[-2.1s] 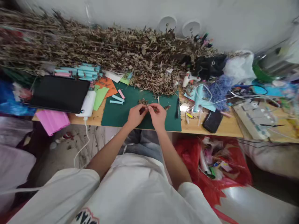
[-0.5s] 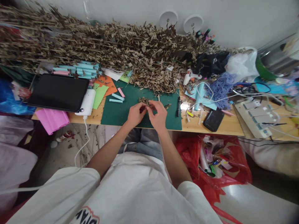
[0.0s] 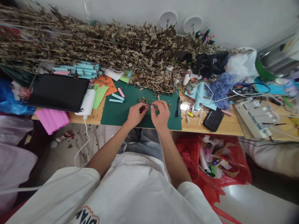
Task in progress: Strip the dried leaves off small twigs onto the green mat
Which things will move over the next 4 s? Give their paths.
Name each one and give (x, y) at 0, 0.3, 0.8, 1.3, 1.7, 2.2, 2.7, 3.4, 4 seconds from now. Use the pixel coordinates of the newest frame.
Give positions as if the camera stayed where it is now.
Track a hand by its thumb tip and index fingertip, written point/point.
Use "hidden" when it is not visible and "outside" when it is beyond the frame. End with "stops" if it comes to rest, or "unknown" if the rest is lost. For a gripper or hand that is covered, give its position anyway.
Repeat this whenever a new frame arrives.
thin wooden stick: (159, 98) (159, 98) (159, 98) (159, 98) (159, 98) (159, 98) (159, 98) (159, 98) (164, 103)
right hand: (152, 107)/(150, 104) (153, 105)/(151, 102) (154, 102)/(152, 102) (149, 107)/(145, 106) (148, 108)/(146, 108) (145, 106)/(144, 104) (147, 109)/(145, 107) (159, 109)/(158, 113) (159, 103)/(157, 106)

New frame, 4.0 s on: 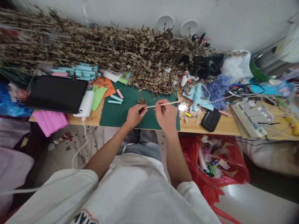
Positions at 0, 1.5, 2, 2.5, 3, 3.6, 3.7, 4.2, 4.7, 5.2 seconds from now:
thin wooden stick: (163, 105) (156, 98) (151, 97) (155, 97) (154, 97) (153, 99) (149, 100) (155, 99) stops
right hand: (157, 104)/(156, 107) (151, 99)/(149, 102) (148, 101)/(146, 103) stops

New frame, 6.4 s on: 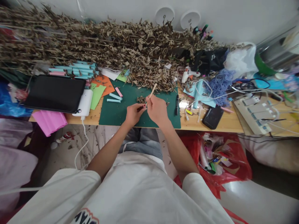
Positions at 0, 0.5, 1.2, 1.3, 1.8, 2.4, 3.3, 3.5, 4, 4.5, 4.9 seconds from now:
pink paper tube: (145, 106) (145, 106) (145, 106) (144, 106) (135, 100) (132, 98) (136, 103) (137, 103) (147, 105) stops
thin wooden stick: (151, 94) (154, 96) (152, 95) (153, 95) (164, 103) (154, 104) (150, 97) stops
left hand: (145, 108)/(146, 106) (146, 108)/(146, 106) (145, 108)/(147, 106) (146, 108)/(146, 106) (136, 98)/(137, 100) (131, 94)/(134, 97) (138, 105)/(139, 103) (140, 106)/(141, 105) (148, 108)/(148, 106) stops
right hand: (148, 97)/(146, 102) (148, 98)/(145, 102) (147, 98)/(145, 102) (148, 97)/(146, 102) (162, 101)/(161, 110) (153, 105)/(157, 108) (143, 105)/(142, 103) (148, 102)/(145, 103) (153, 99)/(153, 100) (151, 104)/(149, 103) (147, 107)/(149, 100)

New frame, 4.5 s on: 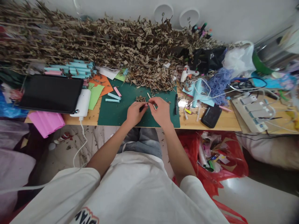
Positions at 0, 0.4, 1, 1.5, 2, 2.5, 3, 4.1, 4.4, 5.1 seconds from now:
pink paper tube: (146, 105) (145, 106) (144, 106) (135, 99) (140, 102) (145, 104) (144, 106) (139, 100) (139, 100) (140, 101)
left hand: (147, 107)/(147, 105) (146, 107)/(147, 105) (145, 107)/(148, 104) (136, 101)/(137, 100) (141, 104)/(142, 102) (146, 107)/(147, 104) (144, 107)/(146, 105) (141, 103)/(142, 101) stops
right hand: (150, 103)/(148, 102) (146, 106)/(148, 99) (147, 105)/(145, 105) (147, 107)/(144, 102) (148, 99)/(146, 98) (148, 103)/(146, 103) (146, 105)/(146, 104) (148, 100)/(147, 98) (145, 101)/(143, 98) (146, 100)/(144, 101)

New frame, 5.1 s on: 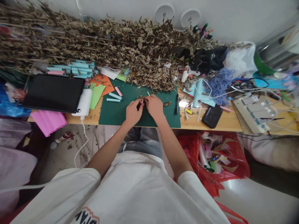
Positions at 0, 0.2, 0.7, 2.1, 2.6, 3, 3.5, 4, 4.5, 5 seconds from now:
thin wooden stick: (149, 94) (149, 94) (149, 94) (149, 94) (149, 94) (149, 94) (149, 94) (149, 94) (149, 94) (155, 100)
right hand: (147, 100)/(145, 101) (149, 100)/(146, 101) (151, 101)/(149, 101) (146, 107)/(148, 97) (147, 103)/(145, 104) (148, 110)/(144, 102) (144, 102)/(143, 102) (146, 105)/(144, 104) (151, 105)/(149, 99) (155, 105)/(155, 99)

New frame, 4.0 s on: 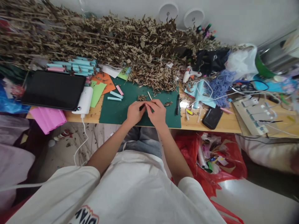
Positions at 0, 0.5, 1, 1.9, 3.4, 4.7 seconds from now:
thin wooden stick: (150, 96) (150, 96) (156, 100) hidden (160, 95) (157, 92)
right hand: (147, 104)/(145, 103) (152, 104)/(150, 99) (156, 104)/(156, 98) (162, 100)/(164, 97) (162, 95)/(158, 98) (153, 90)/(149, 99)

